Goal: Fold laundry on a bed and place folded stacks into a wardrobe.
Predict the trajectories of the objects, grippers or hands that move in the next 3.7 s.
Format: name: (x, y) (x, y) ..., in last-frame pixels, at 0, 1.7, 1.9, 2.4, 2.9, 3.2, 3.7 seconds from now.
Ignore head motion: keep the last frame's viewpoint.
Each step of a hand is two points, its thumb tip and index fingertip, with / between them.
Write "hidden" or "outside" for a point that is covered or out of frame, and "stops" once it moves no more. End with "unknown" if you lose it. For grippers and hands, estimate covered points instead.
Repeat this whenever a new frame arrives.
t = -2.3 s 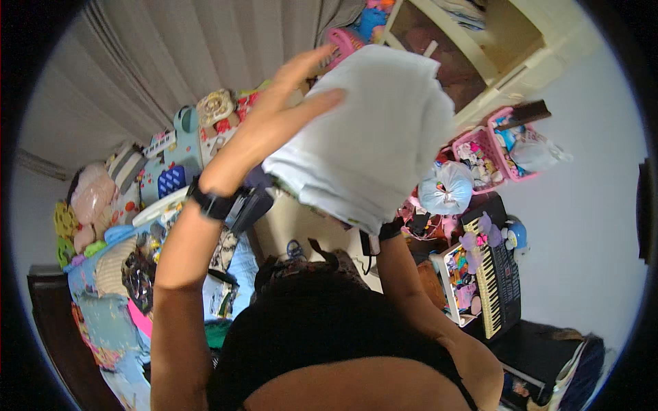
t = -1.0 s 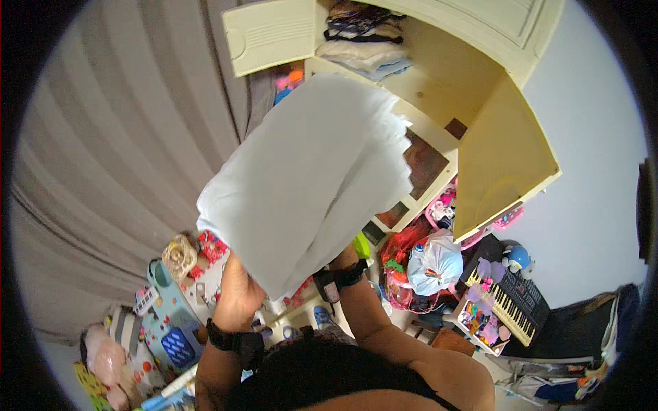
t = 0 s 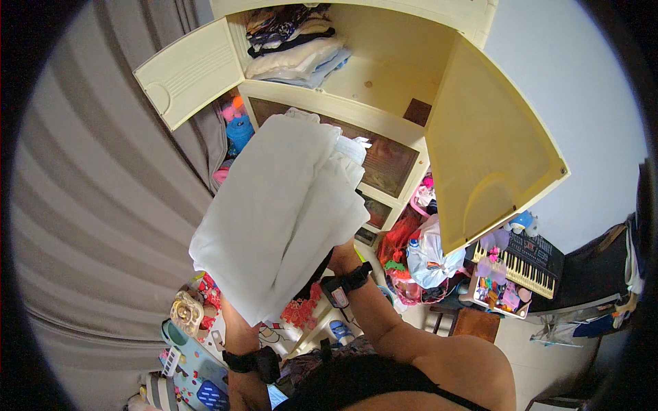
stack of folded clothes with white top: (280, 211) (314, 63) (320, 63) (329, 53) (341, 59) (330, 62) (330, 65)
left hand: (239, 271)/(243, 253) (279, 91)/(284, 75) (286, 64)/(296, 66) (312, 55)/(312, 51) (329, 67)/(331, 69) (312, 69)/(305, 56) (310, 71)/(318, 59)
right hand: (342, 205)/(319, 200) (375, 63)/(359, 61) (376, 56)/(363, 57) (369, 26)/(359, 31) (354, 46)/(348, 50) (348, 50)/(342, 53) (337, 63)/(335, 62)

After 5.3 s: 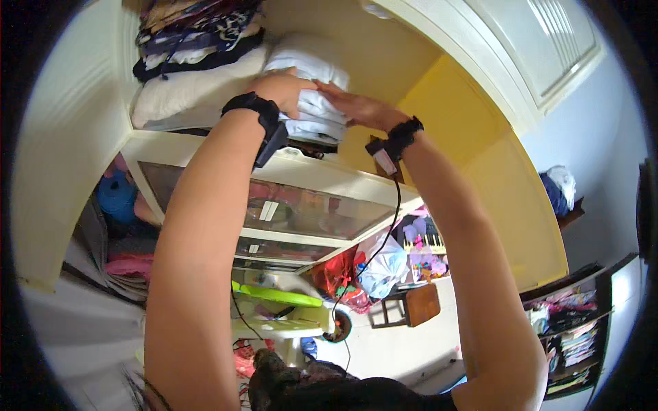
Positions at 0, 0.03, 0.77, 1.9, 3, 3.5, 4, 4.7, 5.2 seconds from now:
stack of folded clothes with white top: (308, 90) (321, 86) (339, 101) stops
left hand: (301, 113)/(329, 83) (301, 112)/(330, 82) (401, 267)/(404, 252) (472, 358)/(472, 353) (469, 363)/(469, 359) (494, 379)/(493, 378) (495, 392)/(493, 392) outside outside
right hand: (334, 93)/(328, 78) (338, 103)/(332, 86) (440, 315)/(433, 303) outside outside outside outside outside outside

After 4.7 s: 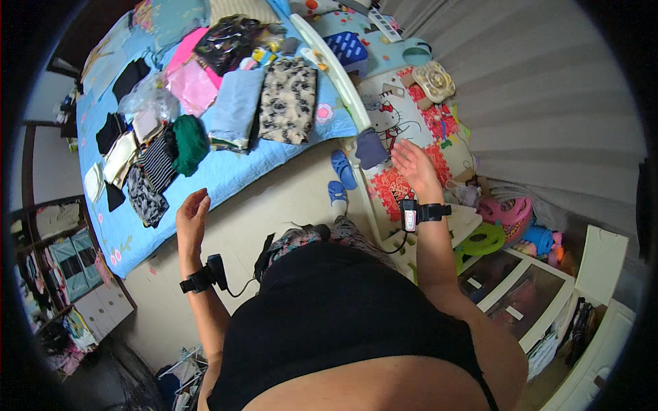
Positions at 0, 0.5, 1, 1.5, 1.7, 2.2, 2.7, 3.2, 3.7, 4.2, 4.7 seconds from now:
left hand: (208, 197)/(207, 190) (298, 140)/(292, 133) (356, 110)/(346, 105) (374, 126)/(365, 119) (333, 129)/(328, 120) (207, 191)/(209, 181) (148, 269)/(151, 265) (138, 229)/(142, 228) (136, 203)/(141, 204) (138, 204)/(141, 205) (135, 211)/(133, 213)
right hand: (411, 141)/(403, 138) (469, 144)/(462, 140) (493, 165)/(487, 159) (507, 175)/(500, 171) (502, 174)/(495, 170) (422, 214)/(416, 207) (245, 154)/(243, 154) (236, 113)/(233, 116) (214, 93)/(214, 97) (163, 148)/(163, 152) (139, 177)/(141, 181)

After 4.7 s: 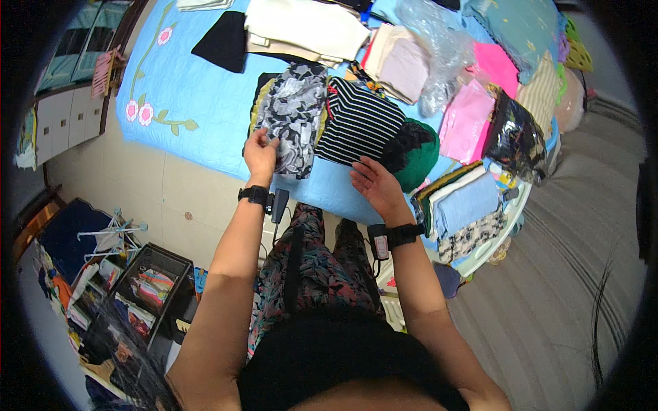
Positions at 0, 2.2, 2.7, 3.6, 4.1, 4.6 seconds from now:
folded stack with gray patterned top: (291, 118) (263, 75) stops
small black folded garment: (223, 42) (233, 31) (374, 40) (463, 75) (416, 55) (431, 79)
pale lilac folded garment: (402, 67) (402, 67) (402, 67) (411, 55) (374, 28) (418, 51)
left hand: (278, 137)/(268, 128) (233, 38)/(232, 39) (365, 37)/(357, 28) (408, 53)/(399, 47) (378, 22)/(369, 6) (412, 50)/(412, 25)
right hand: (375, 159)/(365, 157) (397, 112)/(388, 110) (414, 63)/(401, 59) (471, 80)/(476, 75) (429, 64)/(431, 56) (441, 70)/(448, 58)

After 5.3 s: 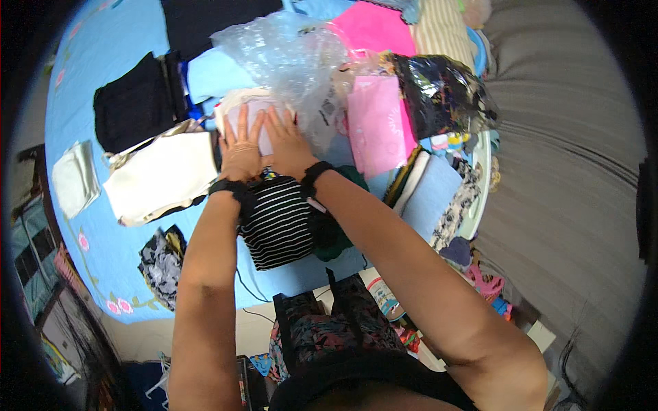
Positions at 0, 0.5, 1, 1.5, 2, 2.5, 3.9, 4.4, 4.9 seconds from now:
clear plastic bag with smiley face: (291, 70) (291, 70) (304, 60) (435, 250) (492, 324) (503, 336) (391, 395) (444, 400) (466, 383)
left hand: (270, 160)/(263, 110) (287, 159)/(278, 117) (318, 43)/(306, 51) (436, 338)/(423, 300) outside (493, 358)/(487, 359) outside outside outside
right hand: (264, 156)/(266, 112) (291, 179)/(288, 141) (381, 249)/(381, 223) (498, 257)/(501, 212) (563, 299)/(563, 283) (572, 305)/(571, 306) (524, 340)/(519, 322) outside/(518, 395) (538, 369)/(529, 378)

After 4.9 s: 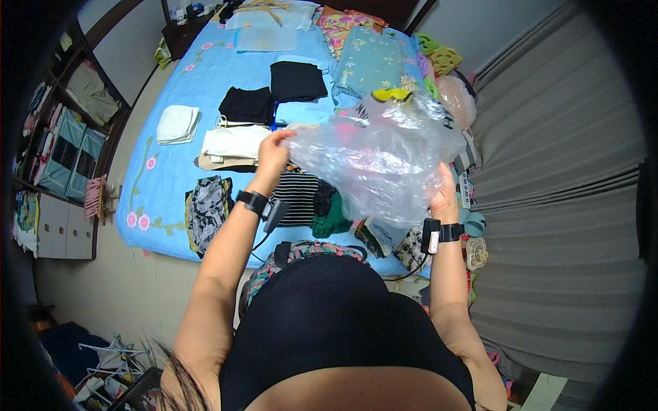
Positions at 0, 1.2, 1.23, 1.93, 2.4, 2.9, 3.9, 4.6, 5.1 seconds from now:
clear plastic bag with smiley face: (380, 156) (360, 158) (362, 159) (360, 152) (356, 145) (352, 157) (333, 165) (387, 158) (395, 167)
left hand: (299, 140)/(299, 133) (264, 132)/(269, 128) (262, 133)/(266, 131) (360, 146)/(361, 120) (310, 105)/(313, 101) (300, 119)/(304, 81) (359, 209)/(369, 199) (345, 161)/(341, 164) (367, 139)/(364, 135)
right hand: (436, 157)/(423, 149) (437, 162)/(435, 157) (437, 162)/(437, 157) (410, 130)/(406, 121) (428, 136)/(431, 131) (430, 133)/(433, 120) (367, 134)/(359, 136) (456, 156)/(455, 140) (470, 175)/(468, 176)

